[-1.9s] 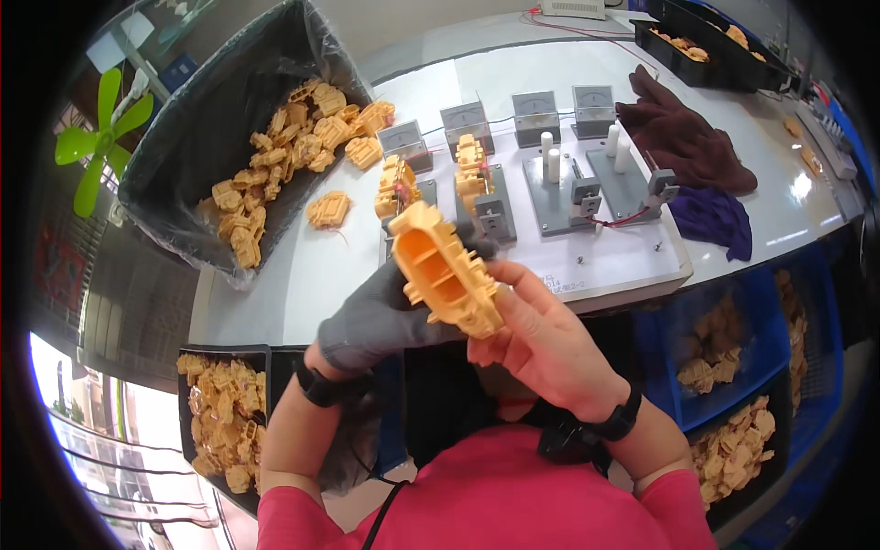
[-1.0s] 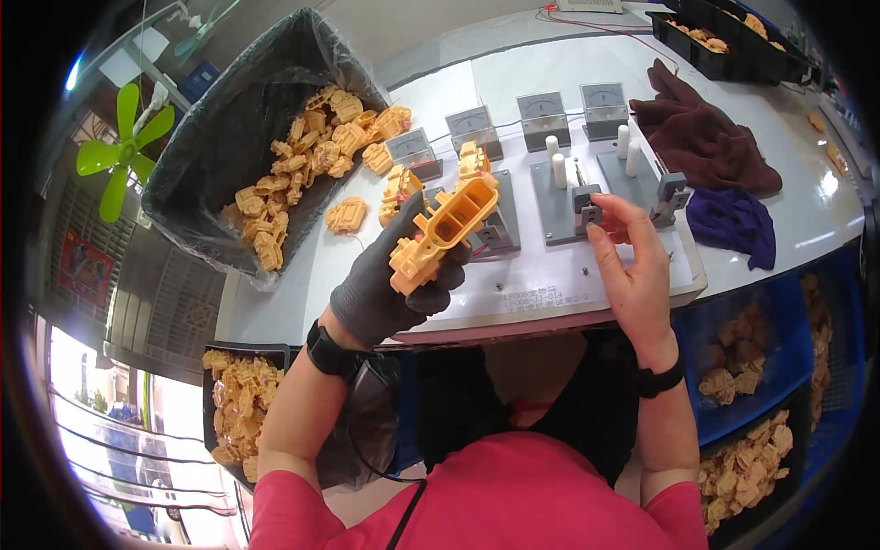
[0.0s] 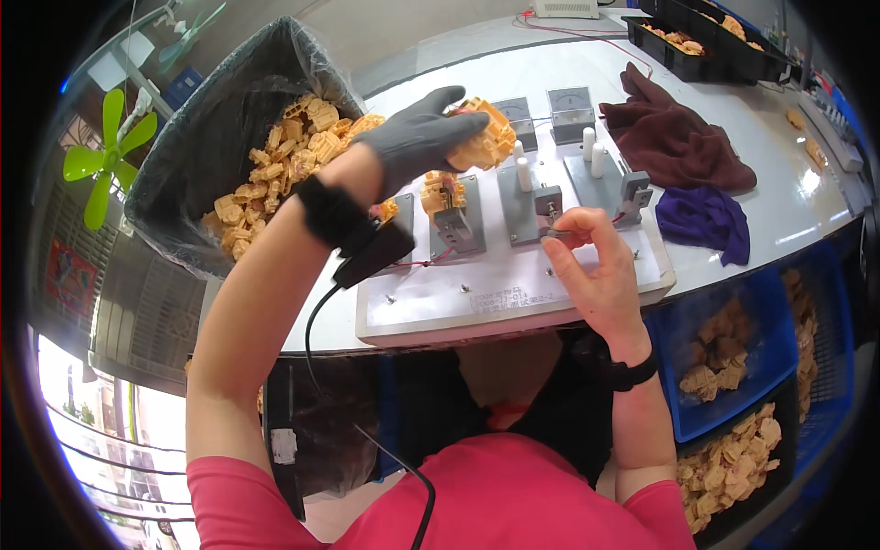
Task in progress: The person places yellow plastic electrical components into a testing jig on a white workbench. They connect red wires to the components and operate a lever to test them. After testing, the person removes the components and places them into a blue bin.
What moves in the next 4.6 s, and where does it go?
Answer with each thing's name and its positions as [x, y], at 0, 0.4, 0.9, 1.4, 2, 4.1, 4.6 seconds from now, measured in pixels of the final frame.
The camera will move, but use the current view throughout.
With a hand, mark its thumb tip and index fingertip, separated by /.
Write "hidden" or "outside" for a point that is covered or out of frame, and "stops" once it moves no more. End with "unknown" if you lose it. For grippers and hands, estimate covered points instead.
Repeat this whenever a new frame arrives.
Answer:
yellow plastic gearbox component: [484, 135] [518, 162] [518, 171] stops
yellow plastic gearbox component: [317, 226] [317, 226] [317, 226] [331, 221] [339, 254] [327, 262] [327, 262]
left hand: [486, 126]/[470, 100] [534, 153]/[506, 127] [351, 156]/[347, 136] [348, 232]/[326, 203] [355, 272]/[352, 234] [383, 314]/[370, 274] [385, 311]/[370, 271]
right hand: [545, 247]/[560, 225] [543, 249]/[557, 226] [568, 234]/[591, 198] [601, 238]/[600, 238] [607, 232]/[607, 234] [580, 279]/[579, 268] [585, 277]/[584, 265]

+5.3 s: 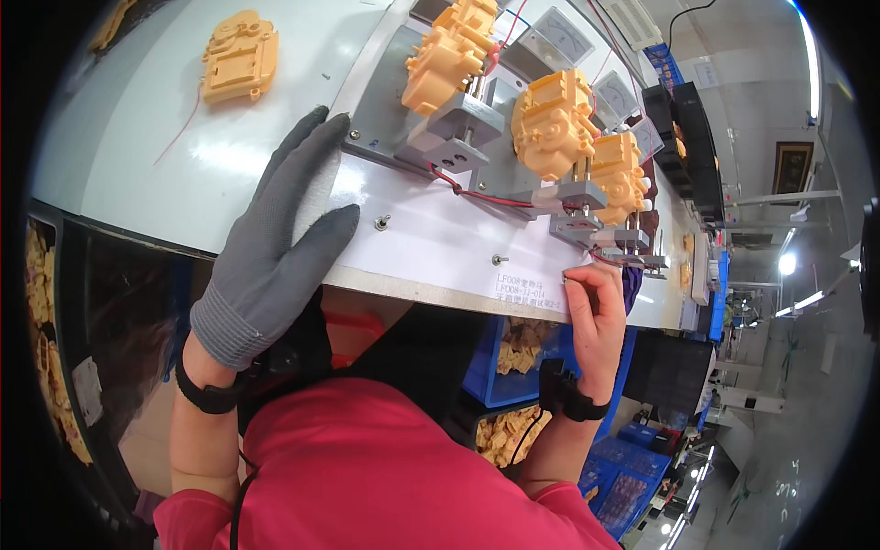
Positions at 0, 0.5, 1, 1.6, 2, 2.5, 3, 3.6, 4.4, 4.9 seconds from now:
right hand: [567, 285]/[571, 276] [570, 285]/[573, 276] [583, 286]/[586, 275] [592, 239]/[596, 189] [542, 222]/[578, 173] [535, 270]/[547, 254] [506, 257]/[512, 251] [533, 271]/[531, 256] [577, 285]/[577, 274] [494, 266]/[505, 253]

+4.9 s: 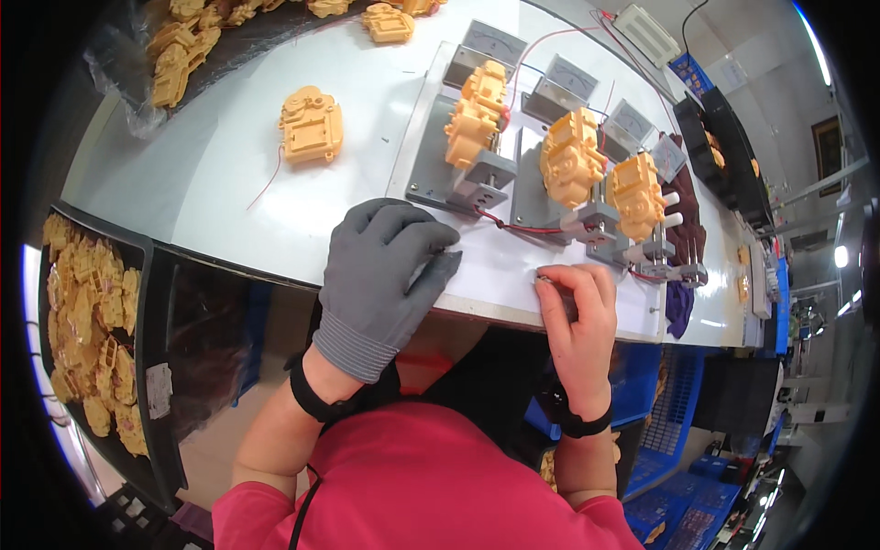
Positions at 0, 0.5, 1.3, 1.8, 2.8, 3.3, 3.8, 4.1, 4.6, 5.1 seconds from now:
right hand: [540, 288]/[548, 275] [537, 288]/[546, 281] [608, 302]/[612, 295] [613, 302]/[616, 292] unknown

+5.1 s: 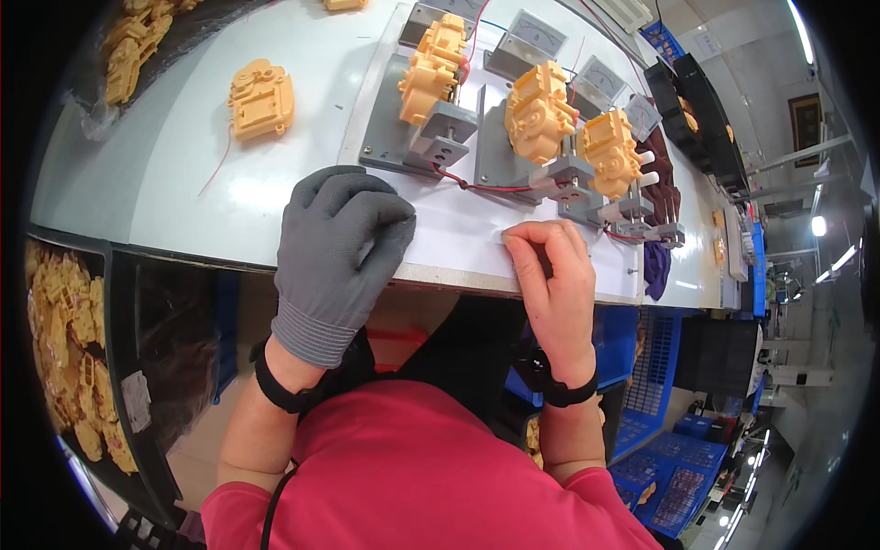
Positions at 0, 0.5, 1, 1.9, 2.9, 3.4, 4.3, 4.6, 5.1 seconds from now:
gray sliding probe handle: [444, 151] [444, 151] [444, 151] [444, 151] [444, 151] [437, 180] [426, 174] stops
left hand: [398, 226]/[395, 213] [395, 225]/[396, 208] [382, 229]/[386, 211] [357, 248]/[355, 227] [366, 232]/[366, 206] [355, 251]/[352, 210] [388, 238]/[377, 193] [401, 238]/[388, 200] [409, 237]/[391, 209]
right hand: [509, 246]/[516, 236] [515, 248]/[526, 228] [515, 259]/[530, 239] [504, 268]/[522, 245] [437, 269]/[459, 235] [442, 242]/[475, 185] [419, 272]/[477, 190] stops

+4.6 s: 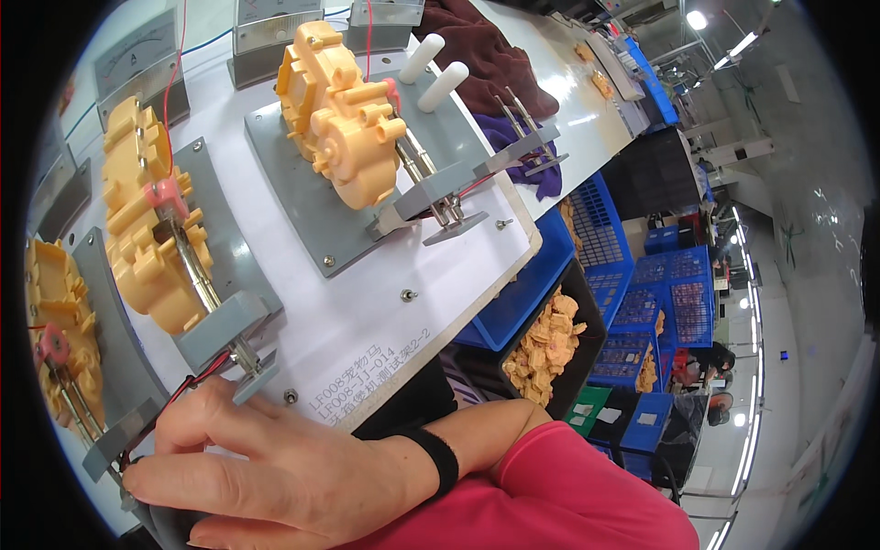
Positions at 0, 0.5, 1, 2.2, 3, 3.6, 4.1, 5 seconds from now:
yellow plastic gearbox component: [62, 330] [62, 330] [62, 330] [62, 330] hidden [443, 345] hidden hidden
gray sliding probe handle: [126, 481] [123, 471] [123, 471] [129, 458] [136, 473] [114, 452] stops
left hand: [188, 466]/[148, 458] [188, 472]/[155, 474] [200, 457]/[170, 436] [201, 476]/[174, 443] unknown
right hand: [215, 526]/[150, 475] [215, 525]/[149, 479] [209, 513]/[148, 473] [212, 523]/[133, 472] [213, 548]/[130, 490] [459, 345]/[442, 316] [486, 283]/[480, 265] [277, 328]/[271, 264]

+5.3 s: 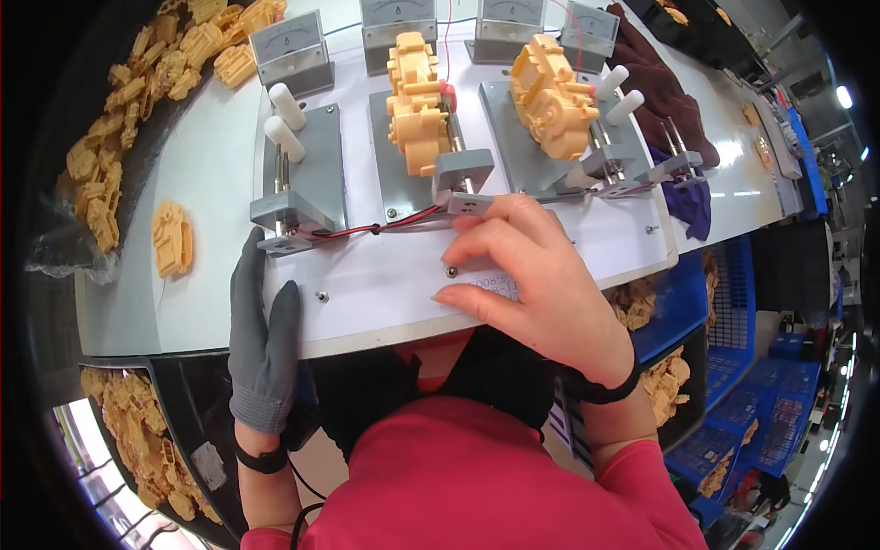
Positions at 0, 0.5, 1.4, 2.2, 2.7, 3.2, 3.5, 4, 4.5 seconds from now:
left hand: [282, 294]/[255, 240] [269, 300]/[245, 260] [273, 295]/[250, 247] [274, 293]/[254, 246] [261, 291]/[242, 246] [259, 283]/[239, 241] unknown
right hand: [459, 279]/[466, 249] [448, 279]/[458, 264] [448, 281]/[457, 268] [444, 282]/[460, 273] [439, 284]/[465, 255] [448, 277]/[487, 239] [442, 286]/[475, 259] [437, 281]/[457, 267] [471, 280]/[470, 268]

